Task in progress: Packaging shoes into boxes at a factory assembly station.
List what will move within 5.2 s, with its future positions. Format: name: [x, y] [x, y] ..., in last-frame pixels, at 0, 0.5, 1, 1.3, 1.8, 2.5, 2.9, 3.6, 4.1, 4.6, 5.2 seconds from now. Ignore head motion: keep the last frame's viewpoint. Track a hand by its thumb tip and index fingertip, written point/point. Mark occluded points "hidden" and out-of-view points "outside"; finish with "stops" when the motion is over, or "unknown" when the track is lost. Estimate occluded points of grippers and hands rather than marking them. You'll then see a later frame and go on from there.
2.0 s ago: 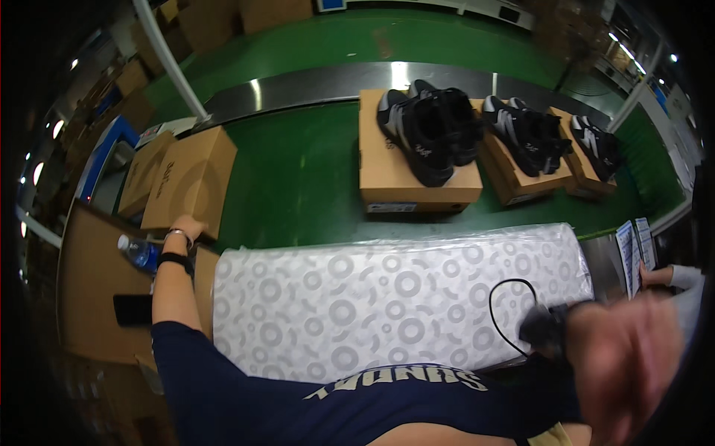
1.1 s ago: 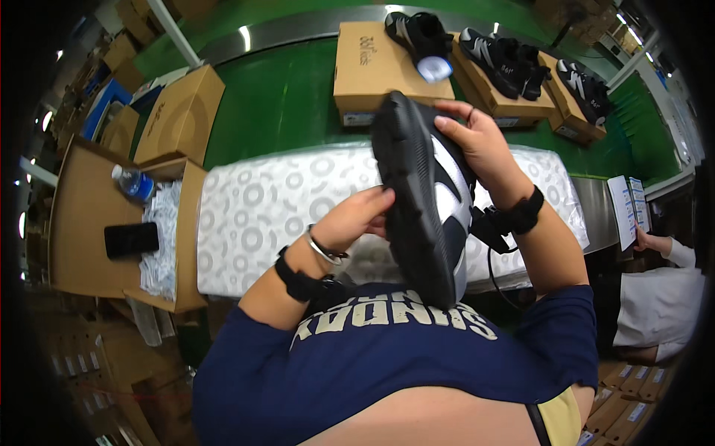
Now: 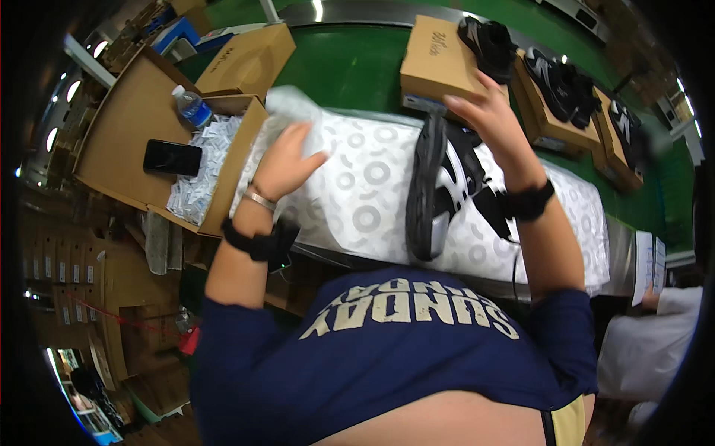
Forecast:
brown 361 kids shoebox: [449, 67] [449, 67] [449, 67] [449, 67] [449, 67] [449, 67] [449, 67] [426, 63] [457, 65] [443, 80] [443, 80]
black and silver sneaker: [488, 47] [488, 47] [489, 47] [545, 82] [531, 209] [531, 209] hidden hidden hidden hidden hidden
patterned white wrapping paper sheet: [374, 184] [477, 201] [466, 201] [460, 200] [459, 167] [450, 195] [480, 197] [481, 187] [481, 187] [490, 177] [466, 83]
left hand: [333, 159]/[320, 127] [459, 204]/[474, 172] unknown
right hand: [449, 99]/[467, 79] [562, 154]/[557, 150] [494, 38]/[503, 39] [569, 86]/[575, 88] [575, 255]/[582, 247] [603, 247]/[606, 241] [484, 259]/[482, 253] [540, 120]/[542, 108] [504, 94]/[524, 63] [544, 115]/[551, 118] [506, 123]/[505, 100]

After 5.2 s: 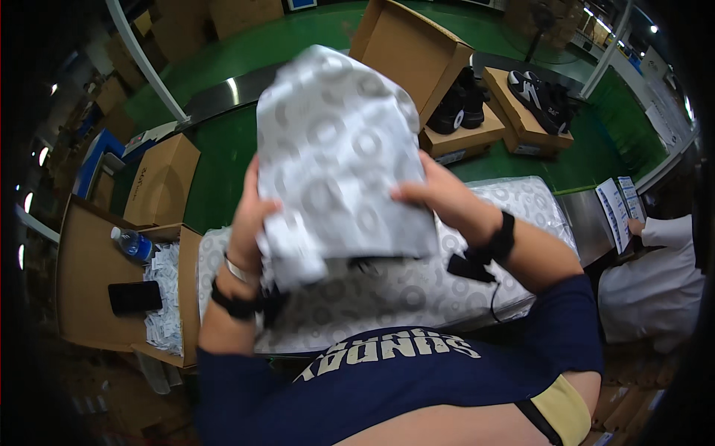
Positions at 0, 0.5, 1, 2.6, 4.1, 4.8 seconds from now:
brown 361 kids shoebox: [404, 72] [404, 72] [404, 72] [319, 139] [301, 132] [301, 132]
black and silver sneaker: [448, 109] [448, 109] [448, 109] [448, 109] [410, 250] [411, 296]
patterned white wrapping paper sheet: [341, 167] [327, 126] [326, 121] hidden hidden hidden
patterned white wrapping paper sheet: hidden [385, 268] [385, 268] [385, 268] [385, 268] [342, 229]
left hand: [283, 202]/[275, 154] [284, 176]/[285, 143] [168, 294]/[167, 292] [266, 158]/[242, 150] [270, 308]/[238, 302] [324, 243]/[316, 235]
right hand: [393, 192]/[393, 154] [350, 167]/[351, 141] [420, 214]/[419, 197] [373, 163]/[364, 139] [424, 195]/[417, 192] [344, 216]/[344, 183]

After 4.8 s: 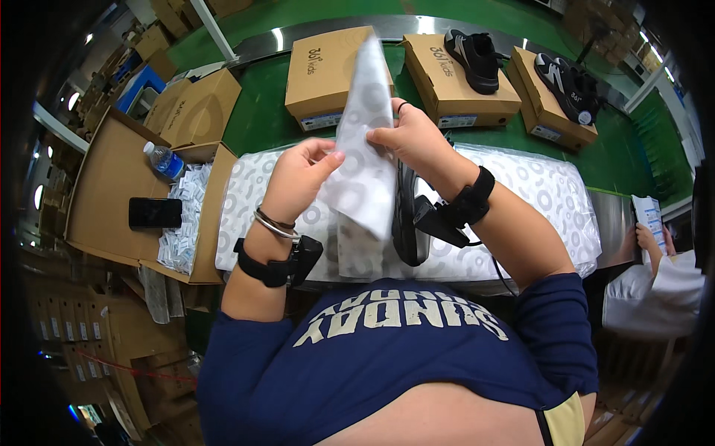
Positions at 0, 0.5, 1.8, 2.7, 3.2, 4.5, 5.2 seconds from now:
brown 361 kids shoebox: [460, 84] [460, 84] [460, 84] [460, 84] [460, 84] [473, 87] [505, 79]
black and silver sneaker: [473, 59] [473, 59] [485, 66] [524, 223] [524, 223] hidden hidden
patterned white wrapping paper sheet: [363, 162] [326, 174] [451, 195] [438, 208] [456, 208] [484, 200] [486, 201]
left hand: [342, 153]/[337, 149] [324, 155]/[335, 159] [487, 234]/[513, 214] [468, 202]/[484, 178] [474, 196]/[476, 159] [427, 153]/[422, 138] [446, 220]/[429, 176]
right hand: [365, 134]/[371, 110] [329, 152]/[340, 141] [479, 60]/[482, 55] [580, 239]/[581, 236] [591, 216]/[589, 214] [560, 96]/[554, 99] [521, 234]/[512, 202]

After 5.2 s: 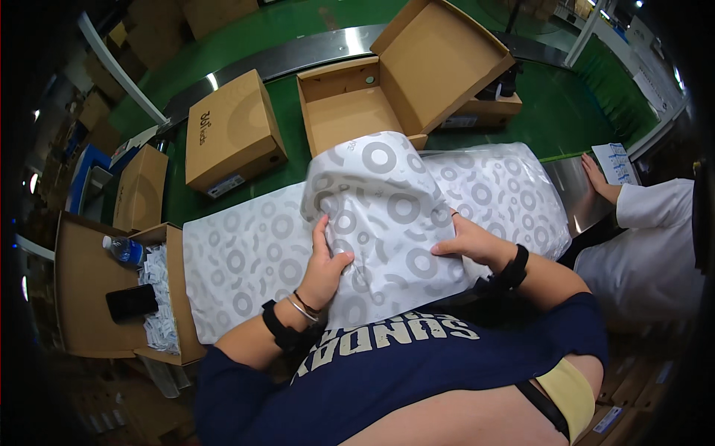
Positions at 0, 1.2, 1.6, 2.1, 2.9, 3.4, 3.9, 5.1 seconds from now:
brown 361 kids shoebox: [363, 106] [363, 106] [363, 106] [335, 106] [340, 98] [325, 113] stops
black and silver sneaker: [492, 89] [492, 89] [492, 89] [492, 89] [450, 62] [467, 164] [390, 229] [397, 224]
patterned white wrapping paper sheet: [385, 229] [332, 110] [332, 110] hidden hidden hidden hidden hidden
patterned white wrapping paper sheet: hidden [362, 241] [362, 241] [362, 241] [362, 241] [362, 241] [362, 241] [304, 259]
left hand: [349, 258]/[328, 216] [172, 298]/[171, 296] [133, 258]/[131, 260] [279, 119]/[277, 120] [347, 158]/[338, 126] [420, 192]/[395, 125] [273, 251]/[257, 237] [239, 284]/[212, 276]
right hand: [433, 250]/[425, 214] [439, 192]/[437, 175] [440, 197]/[439, 178] [396, 154]/[382, 114] [466, 76]/[472, 58] [520, 134]/[511, 78] [387, 154]/[385, 149] [302, 441]/[270, 438]

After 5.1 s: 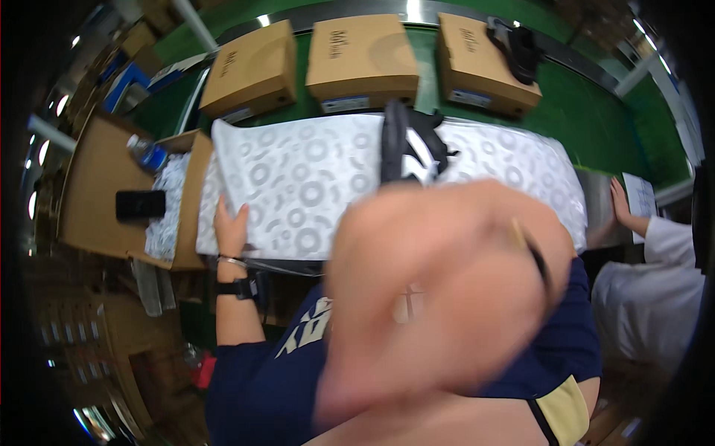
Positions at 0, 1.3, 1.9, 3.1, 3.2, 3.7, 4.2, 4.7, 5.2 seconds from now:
black and silver sneaker: [515, 49] [515, 49] [515, 49] [541, 154] [552, 161] [486, 183] [491, 195] hidden hidden
patterned white wrapping paper sheet: [318, 184] [340, 183] [467, 179] [469, 201] [475, 196] [430, 179] [430, 180] [495, 157] [475, 183]
left hand: [248, 202]/[224, 190] [209, 194]/[204, 189] [459, 169]/[471, 132] [449, 189]/[450, 149] [456, 190]/[458, 148] [443, 162]/[450, 136] [455, 167]/[460, 135] [482, 89]/[457, 77] [428, 144]/[397, 100]
right hand: [249, 324]/[215, 302] [555, 207]/[562, 196] [514, 160]/[516, 150] [581, 145]/[570, 139] [580, 161]/[576, 154] [500, 235]/[502, 227] [570, 215]/[574, 205] [598, 219]/[608, 206] [504, 108]/[488, 92]

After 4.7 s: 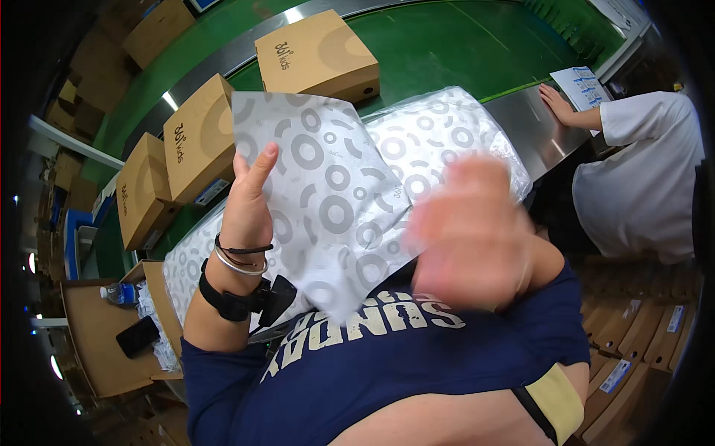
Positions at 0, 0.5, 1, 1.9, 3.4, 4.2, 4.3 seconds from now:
brown 361 kids shoebox: [317, 58] [317, 58] [317, 58] [310, 78] [282, 88] [286, 93] [299, 88]
patterned white wrapping paper sheet: [324, 201] [355, 202] [353, 192] [354, 186] [279, 81] stops
left hand: [276, 144]/[269, 128] [295, 188]/[251, 164] [300, 191]/[254, 167] [305, 184]/[261, 156] [126, 318]/[127, 320] [254, 114]/[236, 117] [244, 109]/[237, 113]
right hand: [430, 255]/[423, 248] [357, 105]/[337, 95] [355, 103]/[338, 97] [409, 50]/[410, 60] [390, 137]/[381, 119] [380, 94]/[383, 68] [371, 110]/[364, 69]

